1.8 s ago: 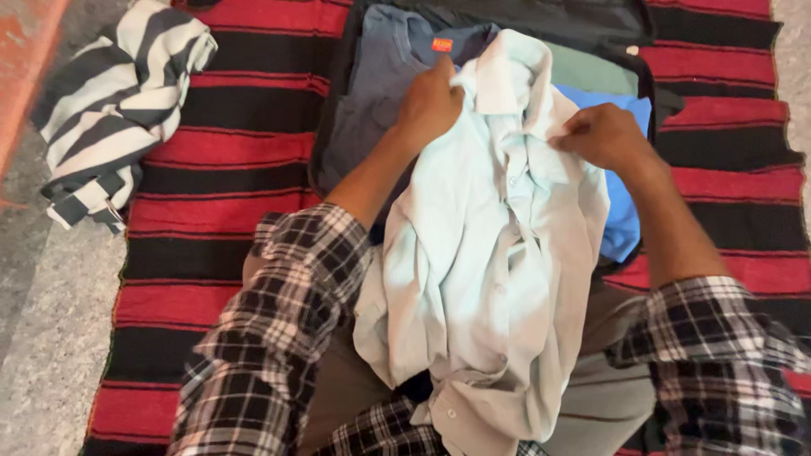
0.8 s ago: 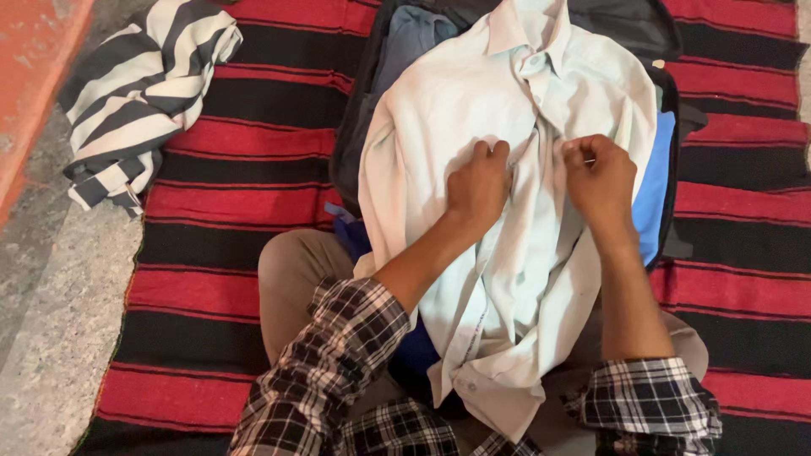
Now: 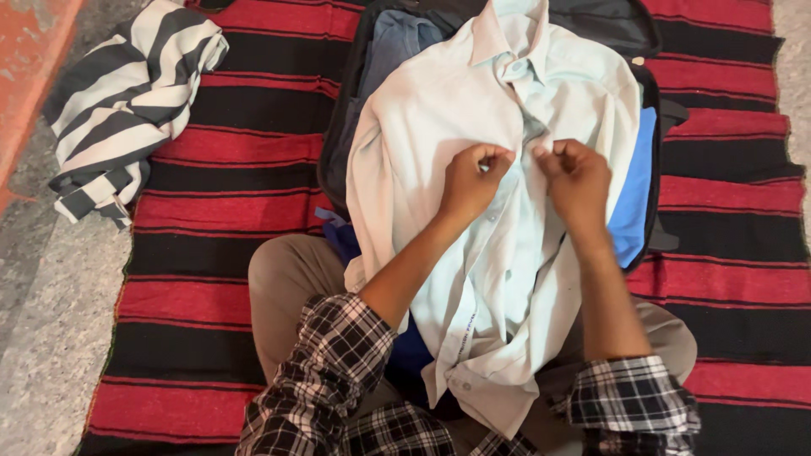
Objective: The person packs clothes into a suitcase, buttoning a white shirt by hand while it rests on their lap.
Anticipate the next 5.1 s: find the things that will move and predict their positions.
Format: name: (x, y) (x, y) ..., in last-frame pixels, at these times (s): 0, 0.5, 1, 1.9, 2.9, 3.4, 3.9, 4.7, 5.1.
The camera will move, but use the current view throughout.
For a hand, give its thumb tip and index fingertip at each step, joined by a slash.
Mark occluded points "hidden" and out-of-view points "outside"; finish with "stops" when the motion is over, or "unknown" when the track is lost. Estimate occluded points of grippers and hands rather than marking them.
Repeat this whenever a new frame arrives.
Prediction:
white button-up shirt: (503, 203) (500, 199) (499, 196) (496, 194) (493, 190) (502, 191) (492, 184) (494, 195) (494, 206)
left hand: (510, 155)/(508, 156) (503, 165)/(503, 169) (501, 163)/(502, 169) (498, 161)/(500, 162) (506, 164)/(500, 160) (516, 139)/(513, 136) (465, 288)/(452, 265) (426, 366)/(421, 342) (452, 373)/(439, 359)
right hand: (538, 147)/(546, 161) (523, 174)/(524, 173) (514, 177)/(514, 169) (504, 179)/(509, 167) (508, 177)/(515, 169) (523, 144)/(525, 147) (515, 242)/(537, 233) (491, 323)/(506, 310) (539, 328)/(555, 292)

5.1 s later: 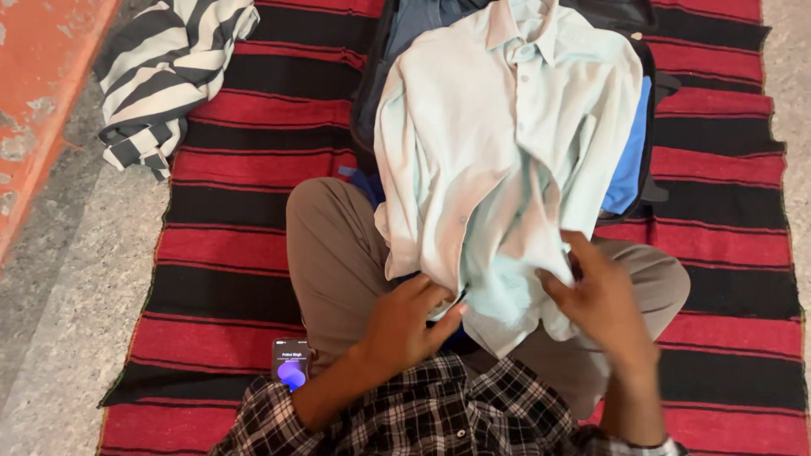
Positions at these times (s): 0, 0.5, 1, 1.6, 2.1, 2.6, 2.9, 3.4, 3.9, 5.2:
white button-up shirt: (504, 158) (505, 165) (505, 165) (494, 186) (498, 177) stops
left hand: (458, 312)/(447, 301) (458, 308)/(444, 285) (464, 341)/(470, 304) (414, 271)/(396, 244) (393, 262)/(394, 244) (479, 216)/(471, 210) (480, 215)/(476, 212) (486, 210)/(485, 215) stops
right hand: (542, 275)/(558, 241) (481, 328)/(489, 307) (500, 331)/(500, 306) (509, 310)/(522, 307) (513, 294)/(528, 274) (488, 224)/(505, 213) (490, 221)/(505, 212) (503, 232)/(501, 217) (495, 228)/(499, 214) (488, 219)/(497, 207)

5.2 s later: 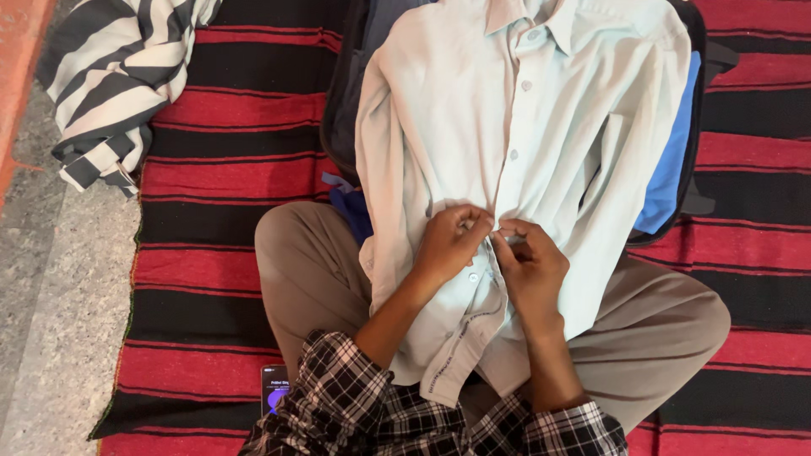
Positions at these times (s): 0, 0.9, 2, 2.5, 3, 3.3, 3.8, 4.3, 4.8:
left hand: (488, 224)/(488, 229) (467, 244)/(472, 231) (477, 275)/(473, 268) (487, 279)/(484, 279) (485, 280)/(482, 279) (486, 278)/(484, 278) (479, 276)/(482, 274) (482, 275)/(481, 272) (449, 316)/(438, 297)
right hand: (495, 234)/(506, 220) (499, 246)/(509, 241) (503, 283)/(503, 275) (503, 285)/(503, 277) (496, 295)/(501, 279) (501, 286)/(502, 274) (490, 288)/(497, 273) (492, 285)/(500, 278) (461, 334)/(478, 319)

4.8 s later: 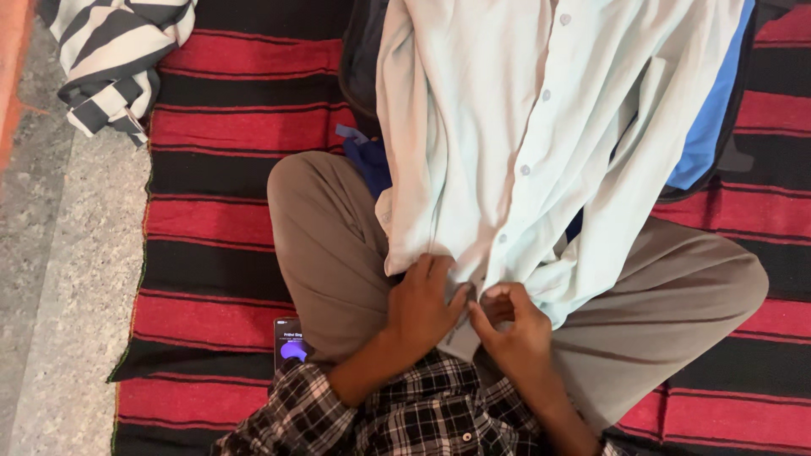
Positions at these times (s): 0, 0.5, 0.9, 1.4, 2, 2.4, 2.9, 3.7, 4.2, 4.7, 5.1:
left hand: (463, 286)/(453, 266) (466, 295)/(465, 293) (478, 309)/(473, 305) (485, 319)/(483, 314) (483, 313)/(479, 317) (483, 311)/(479, 316) (482, 312)/(482, 313) (478, 313)/(479, 308) (485, 318)/(479, 311) stops
right hand: (474, 305)/(493, 292) (515, 327)/(509, 321) (502, 329)/(503, 318) (496, 327)/(497, 318) (499, 328)/(499, 313) (495, 329)/(498, 316) (495, 323)/(497, 310) (489, 322)/(497, 310) (488, 320)/(497, 310) (492, 322)/(495, 310) (501, 316)/(497, 316)

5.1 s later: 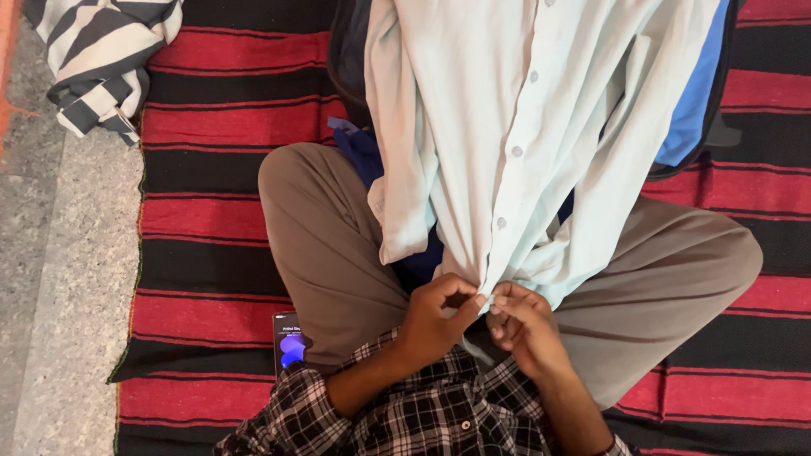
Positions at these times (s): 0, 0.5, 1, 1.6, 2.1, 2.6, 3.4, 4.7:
white button-up shirt: (523, 122) (526, 120) (547, 127) (536, 131) (540, 135) (536, 134) (540, 143) (527, 140)
left hand: (482, 299)/(477, 297) (469, 323)/(461, 299) (418, 233)/(400, 210) (405, 220)/(377, 131) (330, 201)/(338, 152) (415, 276)/(407, 249) (466, 300)/(461, 284) (385, 321)/(375, 296)
right hand: (498, 299)/(493, 300) (603, 263)/(628, 260) (616, 256)/(648, 238) (562, 244)/(572, 236) (580, 326)/(576, 300) (572, 329)/(572, 314) (577, 339)/(573, 340) (527, 341)/(546, 320)

